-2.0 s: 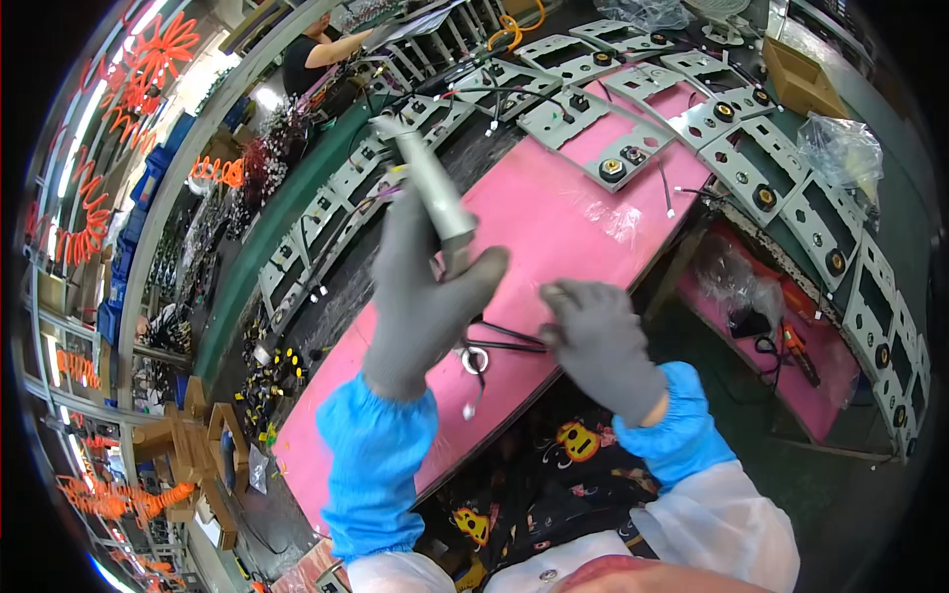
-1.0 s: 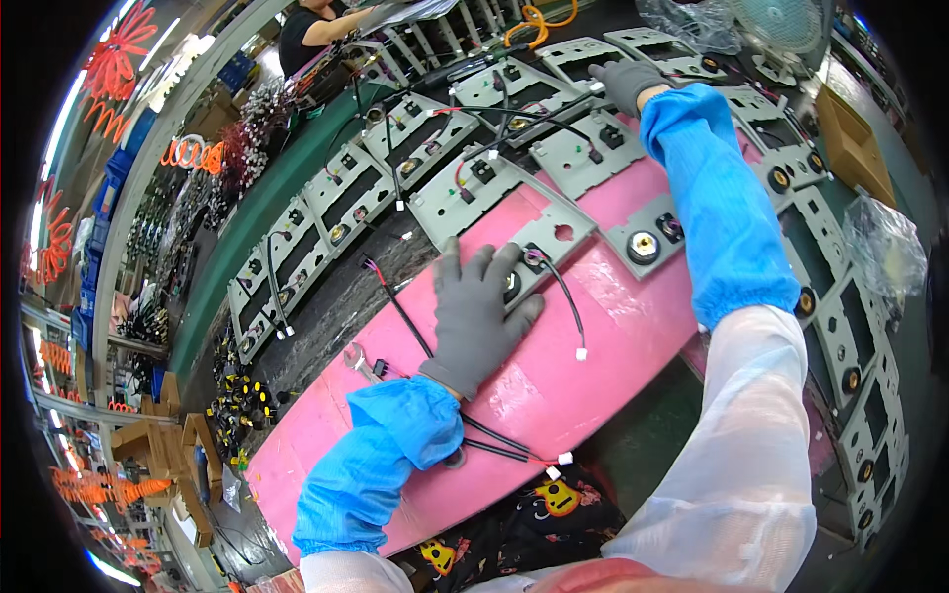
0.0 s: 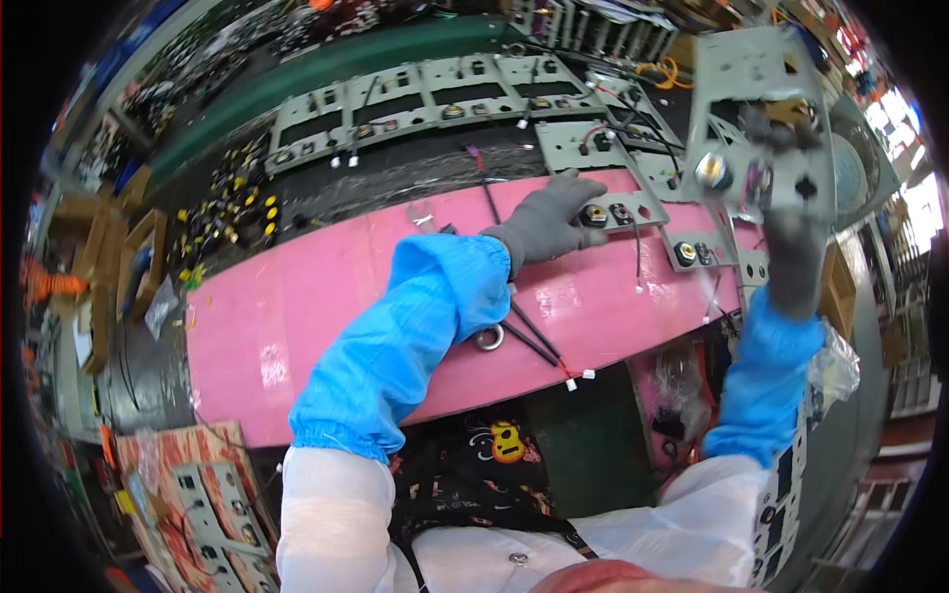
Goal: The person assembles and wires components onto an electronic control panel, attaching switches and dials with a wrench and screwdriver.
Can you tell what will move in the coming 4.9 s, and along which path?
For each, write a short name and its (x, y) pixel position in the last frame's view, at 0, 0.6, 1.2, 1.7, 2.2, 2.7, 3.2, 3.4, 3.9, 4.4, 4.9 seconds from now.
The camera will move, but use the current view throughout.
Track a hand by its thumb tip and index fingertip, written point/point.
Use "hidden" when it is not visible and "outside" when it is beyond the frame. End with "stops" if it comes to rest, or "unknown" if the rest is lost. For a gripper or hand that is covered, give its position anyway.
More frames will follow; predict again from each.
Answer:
grey metal control panel: (601, 178) (559, 171) stops
grey metal control panel: (759, 126) (317, 330) (320, 340) (317, 343) (325, 378) (324, 339) (322, 336) (313, 340) (319, 338) (322, 351) (326, 346)
yellow rocker switch: hidden hidden hidden hidden hidden (232, 224) (294, 269) (295, 281) stops
left hand: (592, 232)/(594, 183) (262, 281)/(318, 256) (292, 300)/(311, 278) (298, 303)/(309, 275) (312, 304)/(316, 281) (303, 306)/(311, 274) (296, 316)/(297, 273) (298, 323)/(287, 267) (307, 327)/(295, 271) (305, 312)/(293, 272) (307, 305)/(317, 297)
right hand: (749, 182)/(755, 146) (386, 423)/(330, 361) (519, 331)/(486, 304) (278, 220)/(245, 226) (200, 266)/(190, 264) (236, 245)/(224, 211) (308, 289)/(284, 253) (315, 295)/(283, 266) (295, 288)/(277, 255) (239, 272)/(284, 264) (221, 296)/(216, 298)

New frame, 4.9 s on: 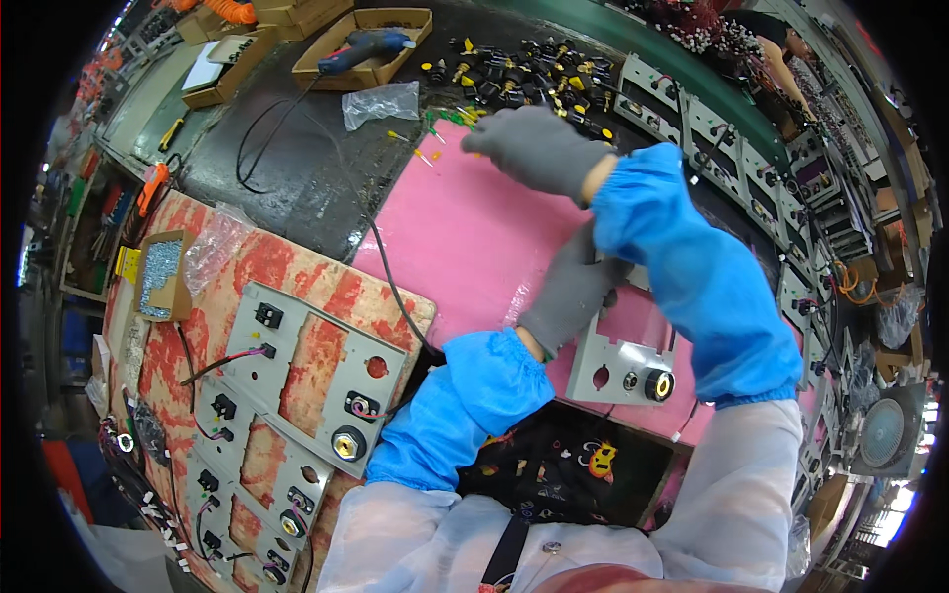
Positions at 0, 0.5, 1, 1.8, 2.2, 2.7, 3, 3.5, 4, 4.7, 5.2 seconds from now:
grey metal control panel: (630, 311) (631, 297) (622, 287) (595, 294) (617, 284) (598, 289) (602, 290) (619, 285) (600, 290) (616, 277) (640, 285)
yellow rocker switch: (626, 232) (619, 231) (604, 219) (586, 225) (599, 217) (589, 219) (603, 214) (622, 211) (602, 214) (604, 205) (636, 218)
small yellow LED: hidden (655, 152) (641, 209) hidden hidden hidden hidden hidden hidden (630, 203) (631, 206)
left hand: (623, 259)/(624, 256) (617, 249)/(616, 220) (602, 239)/(603, 213) (592, 246)/(594, 219) (597, 236)/(599, 216) (589, 239)/(582, 213) (609, 239)/(606, 213) (612, 227)/(613, 205) (596, 227)/(597, 221) (597, 221)/(604, 199) (623, 223)/(627, 202)
right hand: (494, 153)/(480, 148) (674, 156)/(659, 137) (650, 219)/(639, 199) (626, 230)/(625, 221) (630, 224)/(626, 210) (621, 221)/(625, 209) (637, 220)/(634, 210) (646, 215)/(641, 208) (623, 211)/(616, 204) (864, 252)/(866, 226) (753, 367)/(759, 353)

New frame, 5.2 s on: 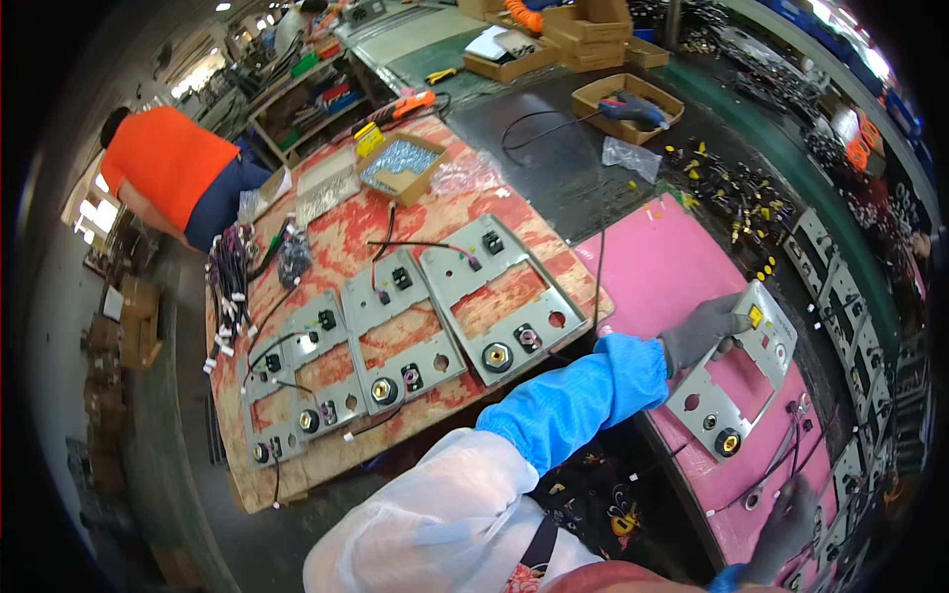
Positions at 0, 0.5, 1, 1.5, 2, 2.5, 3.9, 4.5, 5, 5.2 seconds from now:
grey metal control panel: (738, 371) (733, 367) (728, 363) (726, 365) (728, 362) (733, 358) (723, 370) (729, 371) (715, 386) (694, 400)
yellow rocker switch: (755, 316) (751, 311) (738, 301) (735, 303) (742, 312) (746, 305) (736, 310) stops
silver combination wrench: (780, 452) (780, 452) (780, 452) (777, 437) (848, 446) hidden (758, 360) (777, 440) hidden hidden
left hand: (745, 313)/(753, 304) (742, 317)/(748, 312) (729, 303)/(736, 304) (728, 306)/(736, 307) (732, 310)/(736, 313) (739, 307)/(744, 308) (730, 316)/(739, 308) (733, 317)/(741, 306) (736, 319)/(741, 324) (725, 342)/(724, 330)
right hand: (792, 487)/(802, 479) (755, 497)/(762, 493) (767, 491)/(774, 486) (738, 489)/(765, 468) (819, 470)/(823, 465) (861, 495)/(879, 458) (755, 409)/(773, 384) (759, 482)/(780, 459) (697, 213)/(689, 196) (674, 201)/(671, 194)

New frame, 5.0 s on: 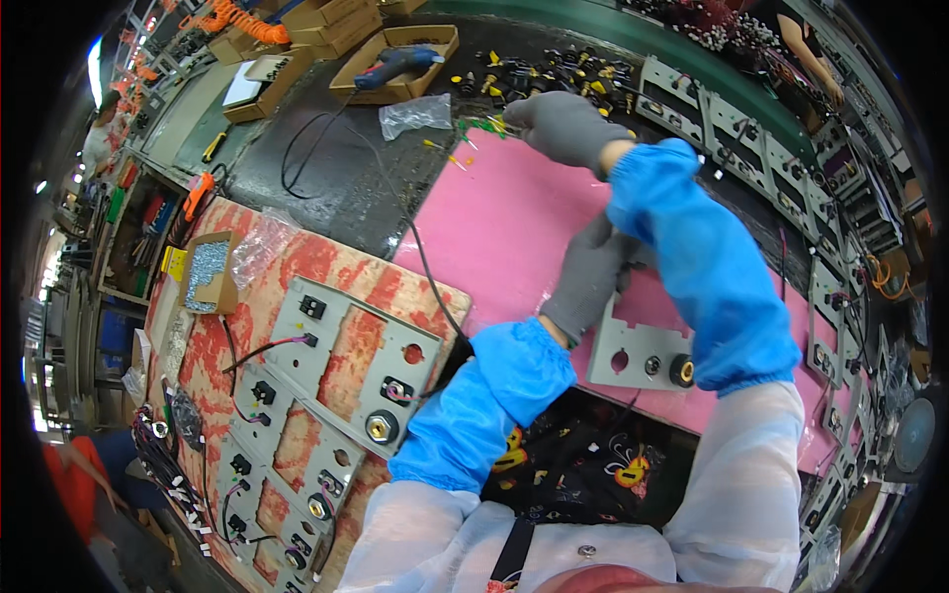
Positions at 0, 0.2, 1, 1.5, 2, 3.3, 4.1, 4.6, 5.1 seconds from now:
grey metal control panel: (641, 311) (625, 332) (647, 289) (640, 292) (645, 286) (634, 285) (634, 290) (621, 278) (638, 288)
small green LED: hidden hidden (656, 158) (663, 204) hidden hidden hidden hidden hidden
left hand: (630, 228)/(639, 228) (629, 255)/(622, 240) (619, 231)/(627, 217) (612, 228)/(619, 214) (615, 223)/(621, 210) (617, 222)/(615, 202) (619, 225)/(620, 206) (607, 219)/(608, 200) (622, 224)/(623, 206)
right hand: (529, 130)/(512, 115) (499, 127)/(493, 122) (677, 171)/(664, 157) (682, 224)/(664, 192) (676, 217)/(663, 184) (660, 216)/(649, 191) (655, 220)/(650, 200) (652, 213)/(644, 200) (669, 224)/(658, 213)

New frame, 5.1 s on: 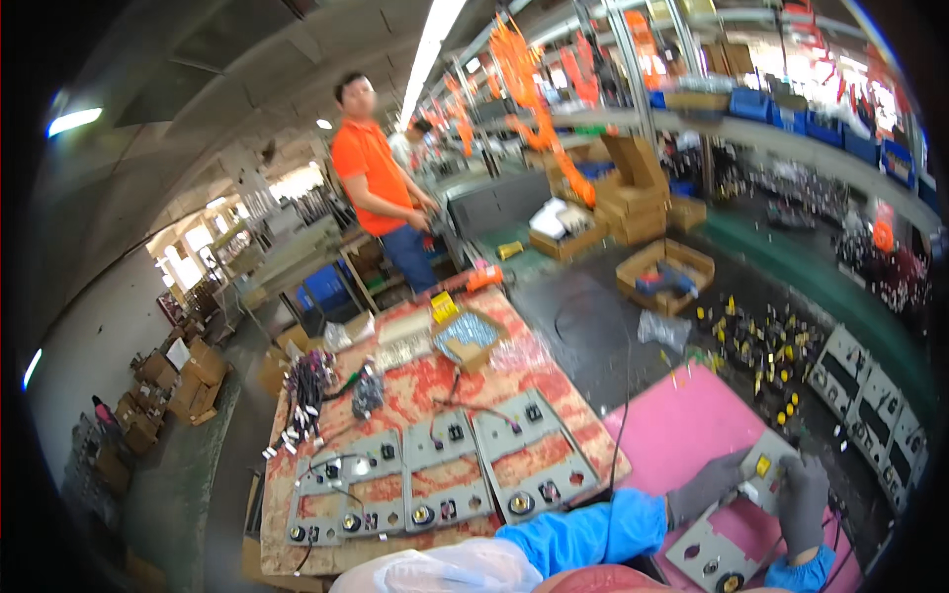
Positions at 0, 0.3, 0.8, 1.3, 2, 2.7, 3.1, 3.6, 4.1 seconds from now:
silver combination wrench: hidden hidden (793, 573) (806, 578) (804, 499) (786, 591) stops
small black switch with cable: hidden hidden (830, 543) (830, 543) (830, 543) (830, 543) (835, 505) (848, 469) (820, 470)
left hand: (756, 464)/(766, 454) (754, 468)/(764, 452) (754, 458)/(765, 456) (748, 461)/(761, 458) (746, 462)/(761, 455) (743, 463)/(758, 456) (743, 461)/(760, 455) (741, 452)/(752, 447) (746, 474)/(761, 463)
right hand: (789, 477)/(785, 467) (788, 482)/(787, 464) (850, 531)/(861, 508) outside (772, 566)/(801, 525) outside (834, 512)/(840, 494) unknown

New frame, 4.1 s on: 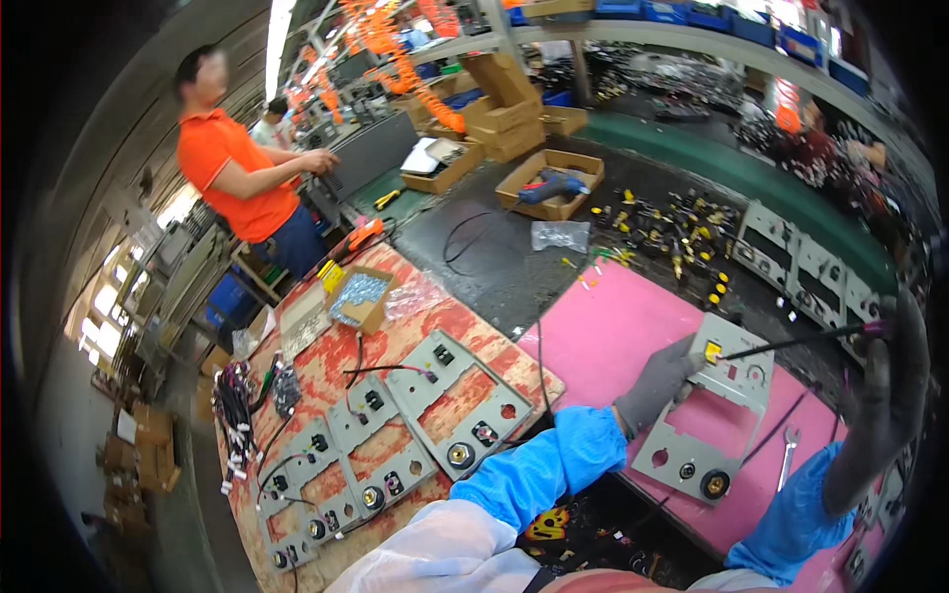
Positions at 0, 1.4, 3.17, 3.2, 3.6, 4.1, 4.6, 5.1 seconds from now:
yellow rocker switch: (712, 351) (721, 339) (736, 340) (734, 341) (728, 343) (720, 334) (721, 343) (725, 346)
small black switch with cable: (801, 341) (829, 315) (752, 382) (751, 381) (751, 375) (766, 365) (762, 369) (657, 316)
left hand: (703, 358)/(715, 344) (708, 346)/(723, 335) (719, 348)/(724, 317) (722, 349)/(728, 316) (715, 349)/(723, 320) (708, 334)/(714, 336) (712, 352)/(719, 324) (709, 359)/(722, 336)
right hand: (884, 351)/(904, 301) (896, 283)/(901, 251) (778, 427)/(781, 403) (780, 429)/(783, 404) (785, 399)/(787, 370) (777, 402)/(804, 351) (758, 381)/(775, 320) (744, 362)/(731, 336)

